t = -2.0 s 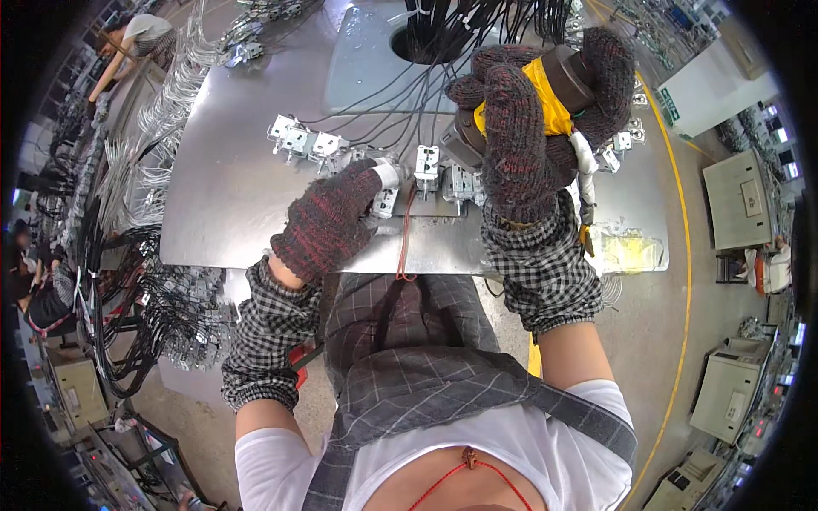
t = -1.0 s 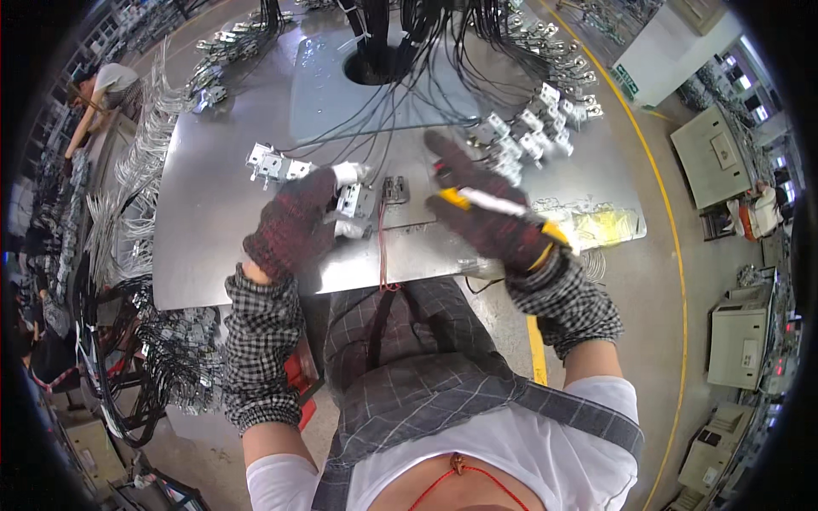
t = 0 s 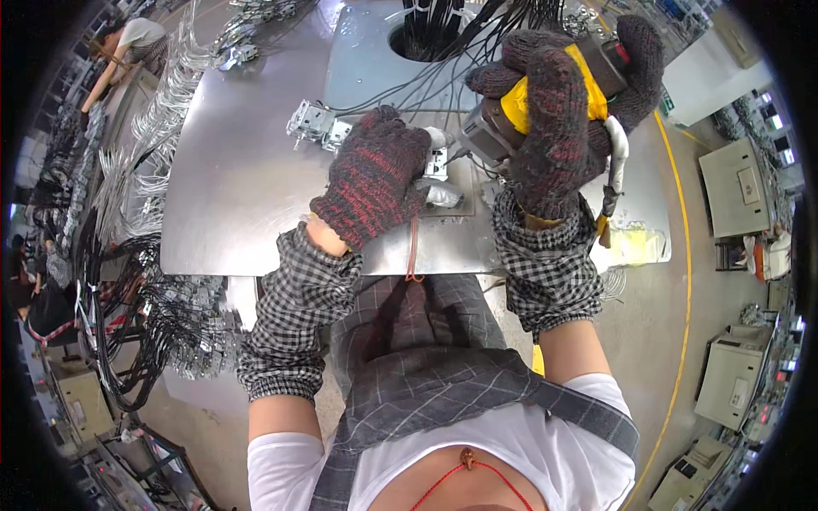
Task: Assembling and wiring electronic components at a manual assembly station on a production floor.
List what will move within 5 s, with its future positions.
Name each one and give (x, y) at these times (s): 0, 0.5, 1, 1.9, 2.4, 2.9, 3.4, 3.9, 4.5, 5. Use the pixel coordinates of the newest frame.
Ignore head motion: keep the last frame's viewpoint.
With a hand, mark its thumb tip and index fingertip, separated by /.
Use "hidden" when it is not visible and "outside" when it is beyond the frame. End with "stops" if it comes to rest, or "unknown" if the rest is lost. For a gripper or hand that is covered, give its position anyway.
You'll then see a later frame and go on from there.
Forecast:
electric screwdriver with yellow tape: (543, 97) (533, 92) (530, 91) (589, 104) (555, 102) (536, 104) (584, 103) (568, 110) (539, 110) (535, 107)
metal thermostat with black lead: (435, 162) (431, 168) (431, 168) (481, 181) (463, 209) (463, 209) (489, 218) stops
metal thermostat with black lead: hidden (374, 149) (374, 149) (450, 164) (434, 165) (432, 167) (474, 179) (465, 192) stops
metal thermostat with black lead: hidden hidden hidden (347, 145) (375, 153) (409, 164) (441, 174) (426, 170) (435, 168) (435, 168)
metal thermostat with black lead: hidden hidden hidden (324, 139) hidden hidden hidden hidden hidden (373, 213)
left hand: (449, 194)/(438, 136) (358, 163)/(355, 102) (353, 157)/(362, 106) (460, 195)/(449, 133) (435, 191)/(438, 138) (405, 214)/(402, 137) (458, 211)/(447, 142) (438, 202)/(425, 142) (439, 221)/(428, 128) (383, 204)/(387, 158)
right hand: (579, 64)/(641, 19) (525, 72)/(581, 15) (501, 61)/(585, 21) (614, 73)/(672, 48) (557, 71)/(641, 39) (491, 78)/(536, 30) (607, 77)/(657, 50) (563, 75)/(653, 51) (498, 90)/(551, 44) (481, 106)/(513, 53)

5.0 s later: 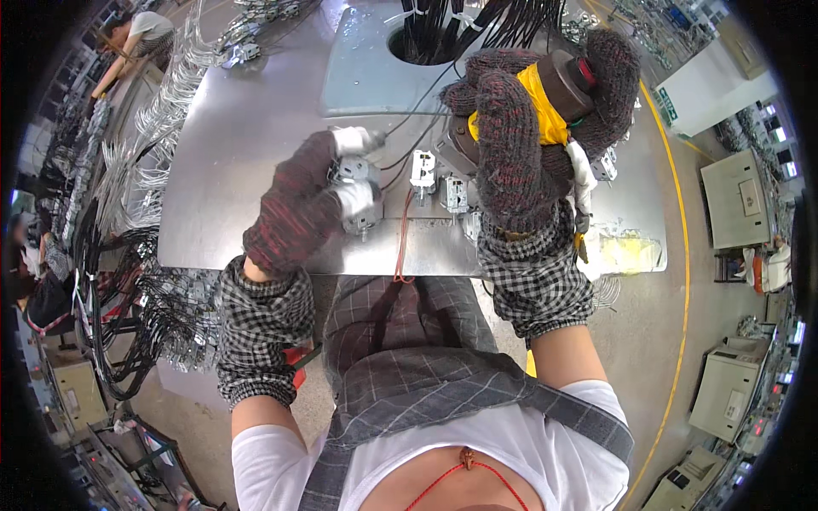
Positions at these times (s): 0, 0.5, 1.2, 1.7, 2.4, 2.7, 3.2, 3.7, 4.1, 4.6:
electric screwdriver with yellow tape: (527, 110) (570, 114) (523, 112) (528, 105) (551, 113) (545, 111) (537, 111) (528, 121) (533, 108) (590, 112)
metal thermostat with black lead: (454, 194) (475, 217) hidden hidden hidden hidden hidden hidden hidden hidden
metal thermostat with black lead: (423, 170) (460, 186) (487, 190) stops
metal thermostat with black lead: (362, 212) (418, 166) (425, 169) (453, 182) stops
metal thermostat with black lead: (351, 171) hidden hidden (370, 190) (411, 161) (417, 162) (424, 165) (425, 167) (424, 166) (484, 172)
metal thermostat with black lead: (305, 172) (305, 172) (330, 188) (345, 197) hidden hidden hidden hidden (389, 171) (441, 151)
left hand: (372, 204)/(378, 158) (440, 198)/(430, 134) (426, 207)/(412, 134) (380, 207)/(370, 158) (430, 196)/(422, 134) (427, 197)/(418, 137) (423, 192)/(422, 137) (420, 191)/(423, 140) (406, 210)/(407, 123) (437, 177)/(440, 125)
right hand: (470, 108)/(506, 57) (600, 107)/(645, 67) (495, 67)/(568, 26) (506, 66)/(542, 16) (550, 88)/(645, 56) (546, 84)/(638, 54) (531, 84)/(630, 48) (513, 79)/(612, 42) (485, 90)/(507, 49) (627, 92)/(620, 46)

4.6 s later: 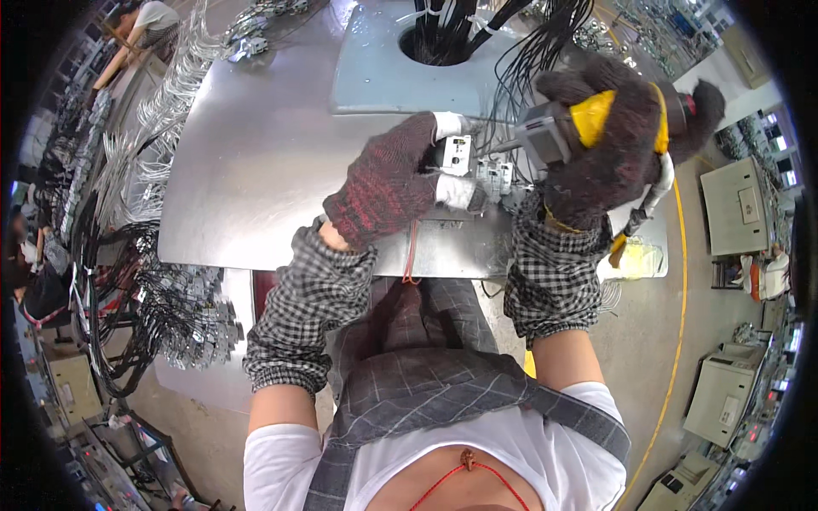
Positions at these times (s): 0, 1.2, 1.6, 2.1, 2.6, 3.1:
electric screwdriver with yellow tape: (603, 123) (540, 115) (542, 110) (698, 222) (725, 282) (743, 347)
bundle of black-wired thermostats: (537, 54) (537, 54) (537, 54) (537, 54) (565, 69) (575, 108)
metal thermostat with black lead: (493, 194) (493, 194) (493, 194) (493, 194) (493, 194) (505, 238)
metal thermostat with black lead: (464, 186) (464, 186) (464, 186) (464, 186) (464, 186) (513, 249)
metal thermostat with black lead: (495, 176) (469, 202) (469, 202) (469, 202) (469, 202) (484, 262)
metal thermostat with black lead: (455, 155) (436, 168) (432, 166) (435, 225) (435, 225) (459, 265)
left hand: (448, 180)/(452, 128) (444, 195)/(436, 130) (446, 200)/(434, 134) (516, 95)/(489, 42) outside unknown
right hand: (641, 106)/(634, 60) (486, 98)/(569, 42) (518, 95)/(585, 43) (745, 252)/(769, 216) (756, 329)/(786, 238) unknown

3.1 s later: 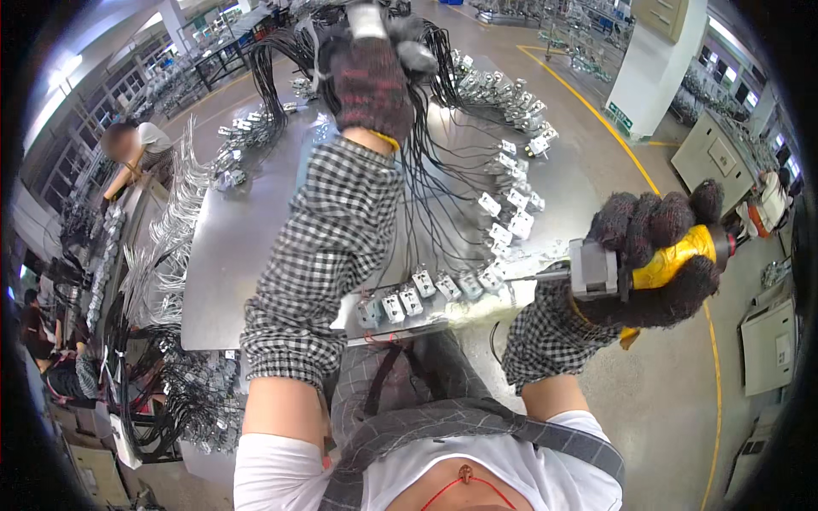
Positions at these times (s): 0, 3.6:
bundle of black-wired thermostats: (432, 166) (193, 350)
left hand: (350, 8)/(400, 26) (157, 404)/(139, 415)

